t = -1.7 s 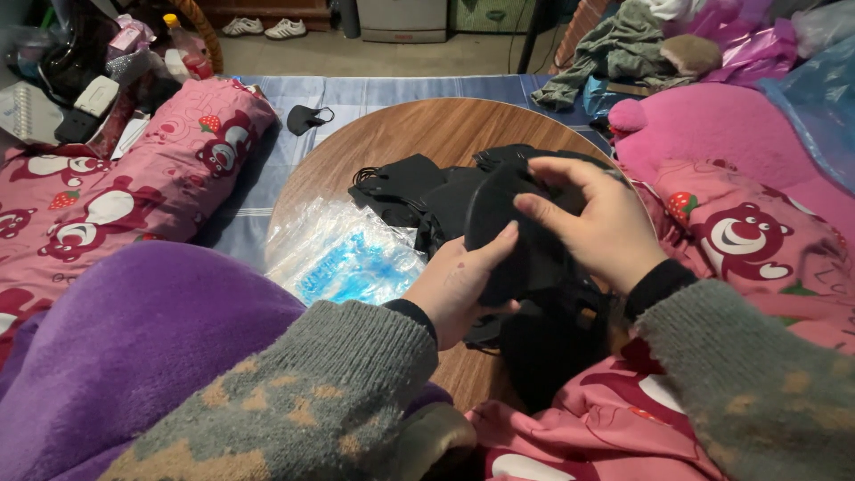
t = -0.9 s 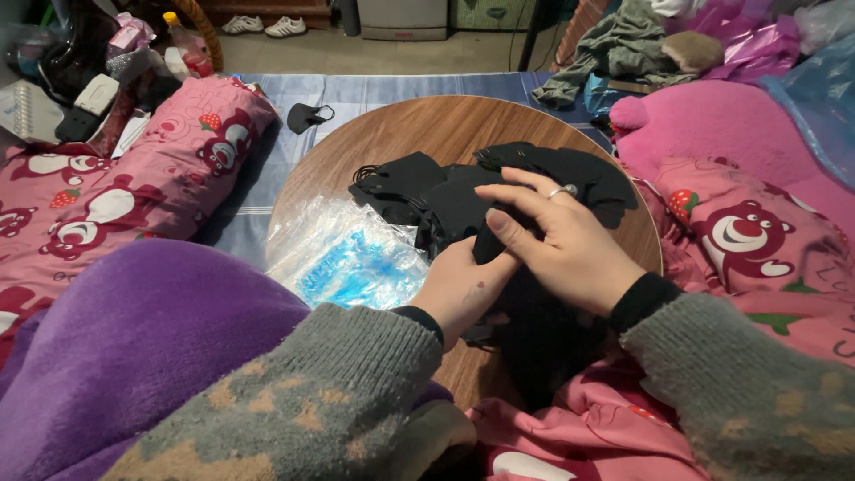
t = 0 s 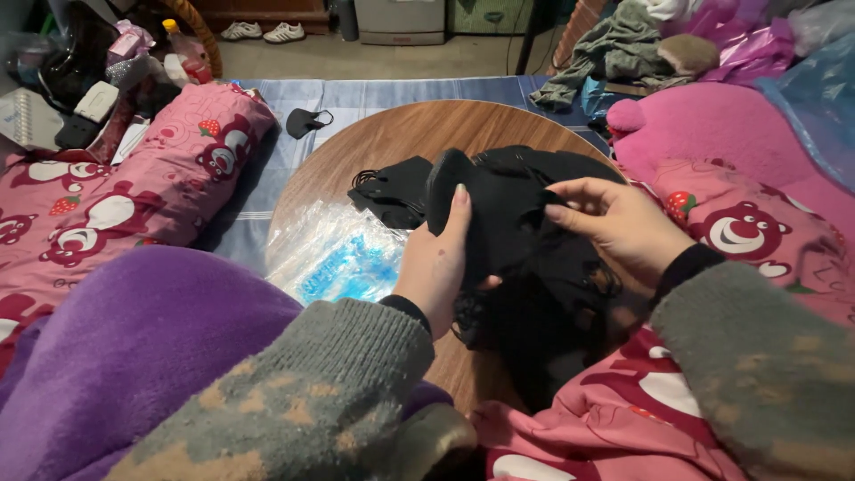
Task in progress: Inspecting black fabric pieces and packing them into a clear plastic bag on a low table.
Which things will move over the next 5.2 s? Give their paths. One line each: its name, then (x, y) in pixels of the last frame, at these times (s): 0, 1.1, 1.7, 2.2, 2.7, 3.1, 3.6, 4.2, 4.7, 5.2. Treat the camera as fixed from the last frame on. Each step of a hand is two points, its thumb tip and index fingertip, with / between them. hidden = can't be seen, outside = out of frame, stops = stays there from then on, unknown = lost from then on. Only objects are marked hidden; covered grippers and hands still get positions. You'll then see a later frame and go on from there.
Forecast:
stack of black fabric masks: (488, 220) (491, 235) (489, 236) (486, 236) (479, 241) (491, 242) (509, 239) (516, 275) (516, 261) (497, 224)
black fabric mask: hidden (569, 249) (577, 238) (603, 202) (515, 227) (507, 234) hidden hidden hidden hidden
left hand: (469, 178)/(483, 215) (493, 190)/(490, 225) (496, 187)/(491, 226) (479, 203)/(495, 218) (457, 174)/(497, 223) (442, 162)/(505, 214) (520, 218)/(518, 237) (532, 259)/(516, 276) (522, 237)/(516, 264) (494, 184)/(494, 219)
right hand: (537, 212)/(541, 185) (554, 253)/(589, 232) (586, 206)/(603, 207) (617, 164)/(627, 178) (514, 200)/(527, 176) (509, 205)/(523, 183) (515, 193)/(523, 164) (494, 219)/(482, 205) (509, 225)/(506, 183) (554, 250)/(549, 225)

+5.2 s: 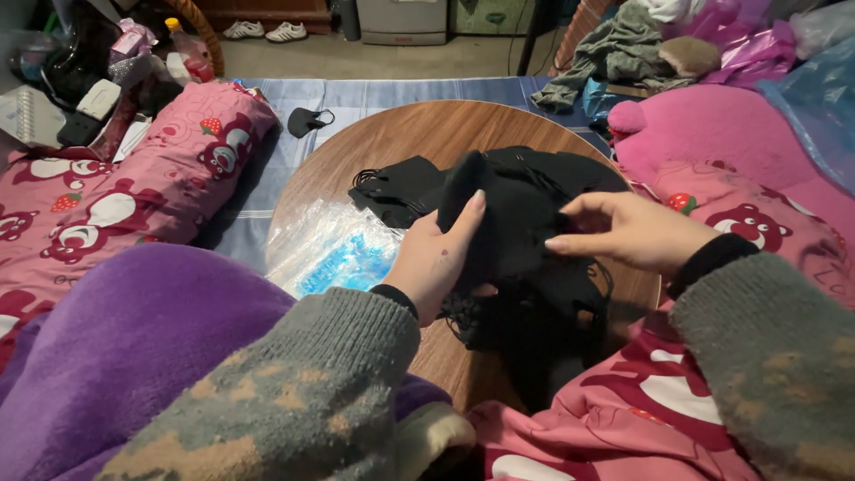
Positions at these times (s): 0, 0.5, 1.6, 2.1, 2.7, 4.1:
stack of black fabric masks: (497, 224) (522, 256) (551, 223) (553, 231) (498, 279) (578, 283)
clear plastic zip bag: hidden hidden (364, 262) (382, 269) (460, 203) (489, 241)
left hand: (493, 185)/(493, 220) (544, 232)/(525, 266) (409, 273)/(395, 273) (385, 258)/(388, 261) (464, 249)/(454, 215) (415, 166)/(463, 191)
right hand: (553, 251)/(549, 226) (518, 217)/(510, 236) (560, 181)/(552, 207) (552, 185)/(547, 215) (485, 224)/(471, 259) (564, 245)/(558, 267)

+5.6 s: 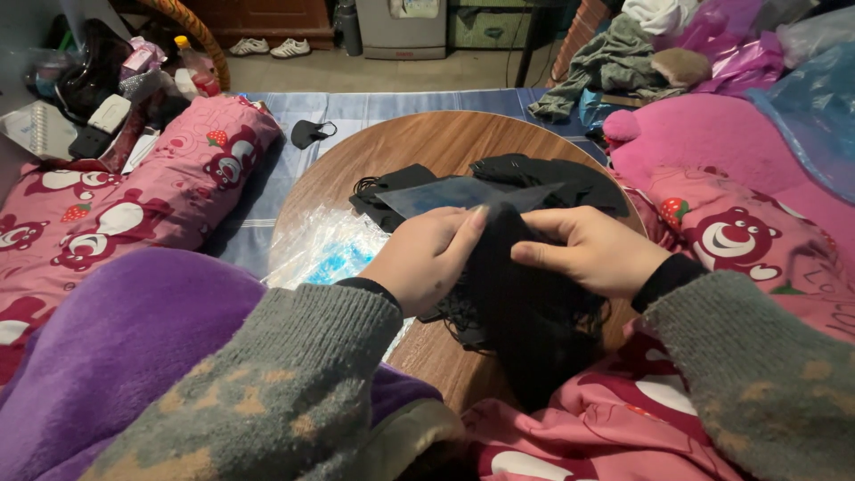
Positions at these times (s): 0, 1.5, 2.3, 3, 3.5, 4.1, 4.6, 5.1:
stack of black fabric masks: (521, 267) (530, 254) (525, 235) (517, 226) (521, 242) (515, 249) (474, 207) (522, 217)
clear plastic zip bag: (465, 207) (470, 195) (483, 204) (517, 220) (524, 233) (519, 241) (481, 186) (517, 193)
left hand: (484, 212)/(500, 223) (506, 228)/(518, 193) (533, 247)/(546, 201) (597, 314)/(590, 263) (453, 194)/(454, 219) (496, 219)/(489, 231) (476, 208)/(474, 211) (496, 206)/(497, 218)
right hand: (508, 253)/(488, 231) (524, 212)/(505, 218) (508, 214)/(500, 208) (537, 184)/(525, 211) (514, 256)/(510, 202) (525, 232)/(518, 200) (526, 209)/(509, 197) (536, 198)/(534, 189)

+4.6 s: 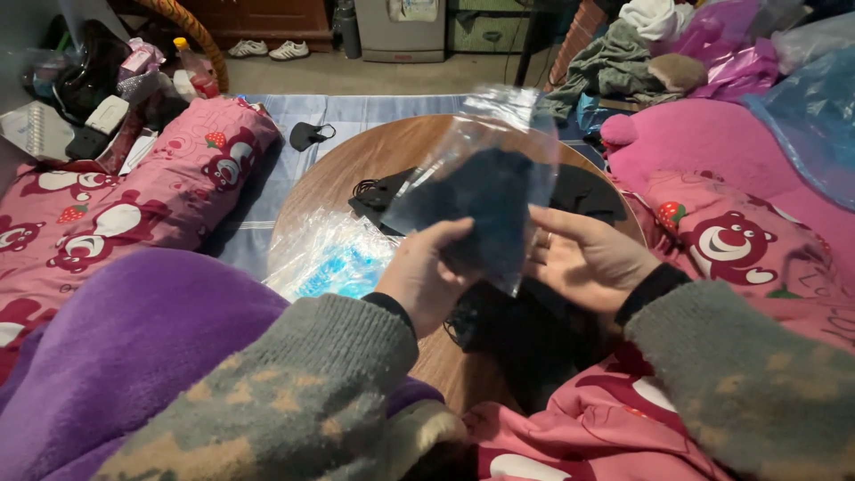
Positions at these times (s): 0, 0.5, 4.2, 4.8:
stack of black fabric masks: (474, 211) (522, 222) hidden hidden
clear plastic zip bag: (481, 191) (516, 198) hidden hidden
left hand: (476, 212)/(474, 215) (496, 211)/(497, 223) (463, 277)/(480, 266) (470, 277)/(482, 271)
right hand: (526, 213)/(508, 202) (536, 203)/(534, 194) unknown

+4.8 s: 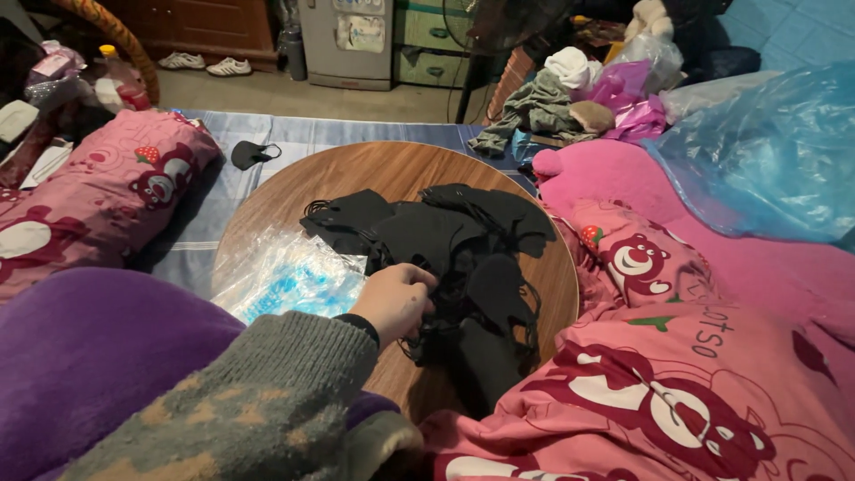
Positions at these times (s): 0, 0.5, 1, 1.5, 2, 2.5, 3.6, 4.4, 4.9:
black fabric mask: (496, 289) (496, 289) (491, 278) (495, 275) (469, 288) (435, 262) (410, 248) (434, 262) (463, 276)
black fabric mask: hidden hidden hidden hidden hidden (492, 294) (498, 281) (481, 258) (473, 274)
left hand: (419, 291)/(430, 286) (412, 297)/(433, 296) (426, 302)/(432, 308) (423, 300)/(429, 306) (449, 238)/(456, 264) (410, 225)/(424, 245) (391, 227)/(391, 232) (433, 232)/(441, 240) (466, 237)/(478, 257)

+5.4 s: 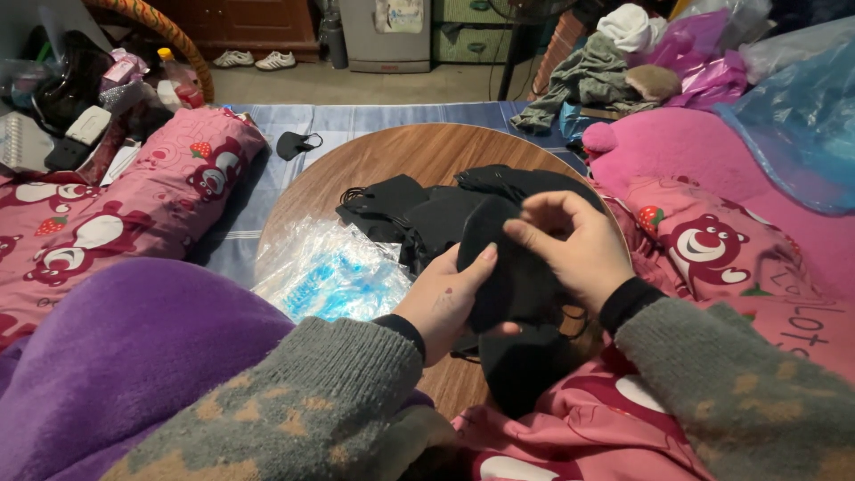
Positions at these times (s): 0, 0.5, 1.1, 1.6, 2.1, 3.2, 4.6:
black fabric mask: (505, 267) (491, 266) (466, 244) (454, 244) (459, 246) (459, 252) (492, 269)
black fabric mask: hidden hidden (546, 270) (540, 269) (536, 268) (540, 263) (505, 265)
left hand: (501, 242)/(509, 252) (496, 237)/(496, 259) (453, 220)/(458, 238) (443, 226)/(449, 244) (448, 229)/(448, 246) (448, 231)/(447, 249) (499, 241)/(503, 262)
right hand: (506, 226)/(524, 208) (496, 258)/(498, 230) (554, 263)/(573, 253) (537, 293)/(571, 272) (510, 286)/(552, 255) (522, 270)/(579, 229) (503, 217)/(494, 207)

